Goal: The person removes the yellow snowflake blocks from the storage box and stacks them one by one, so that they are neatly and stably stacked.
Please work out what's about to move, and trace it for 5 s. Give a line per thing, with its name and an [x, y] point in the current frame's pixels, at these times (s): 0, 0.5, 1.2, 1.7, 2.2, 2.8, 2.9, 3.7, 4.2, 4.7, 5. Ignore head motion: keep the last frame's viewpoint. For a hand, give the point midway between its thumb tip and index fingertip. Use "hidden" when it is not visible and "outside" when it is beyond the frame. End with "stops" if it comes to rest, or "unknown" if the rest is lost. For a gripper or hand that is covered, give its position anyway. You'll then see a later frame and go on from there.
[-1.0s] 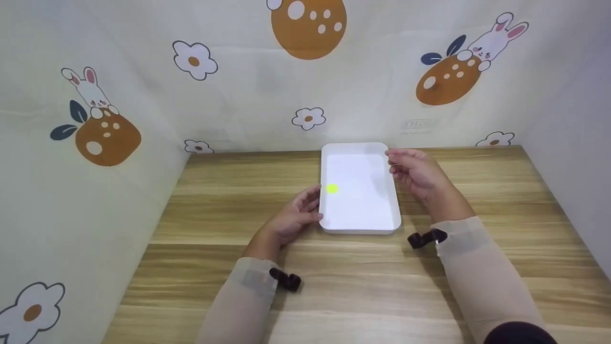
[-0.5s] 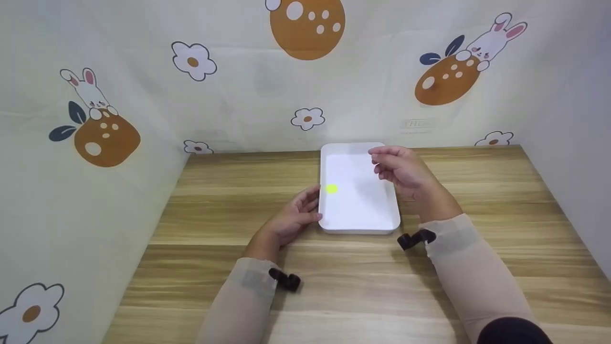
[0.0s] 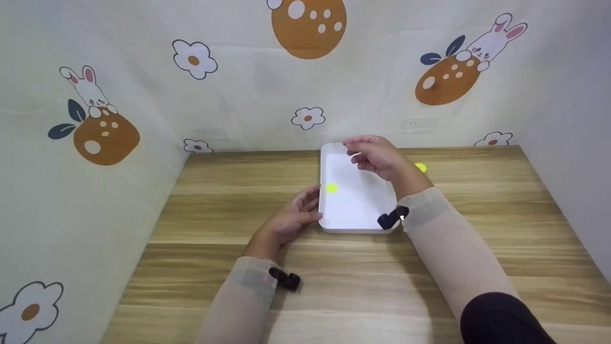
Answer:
yellow snowflake block: [331, 188] [331, 188] [331, 188] [331, 188] [331, 188] [332, 188] [332, 188] [331, 184] [330, 180] [332, 161] [336, 152]
right hand: [340, 149] [328, 158] [328, 182] [330, 191] [330, 192] [331, 191] [331, 192] [330, 187] [329, 178] [331, 160] [335, 151]

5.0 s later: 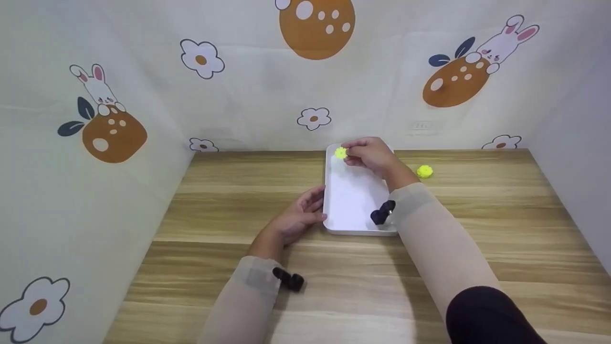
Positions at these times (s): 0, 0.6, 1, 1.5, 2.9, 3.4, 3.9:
yellow snowflake block: [342, 153] [368, 145] [400, 148] [416, 155] [426, 169] stops
right hand: [340, 152] [367, 144] [399, 147] [416, 155] [427, 167] stops

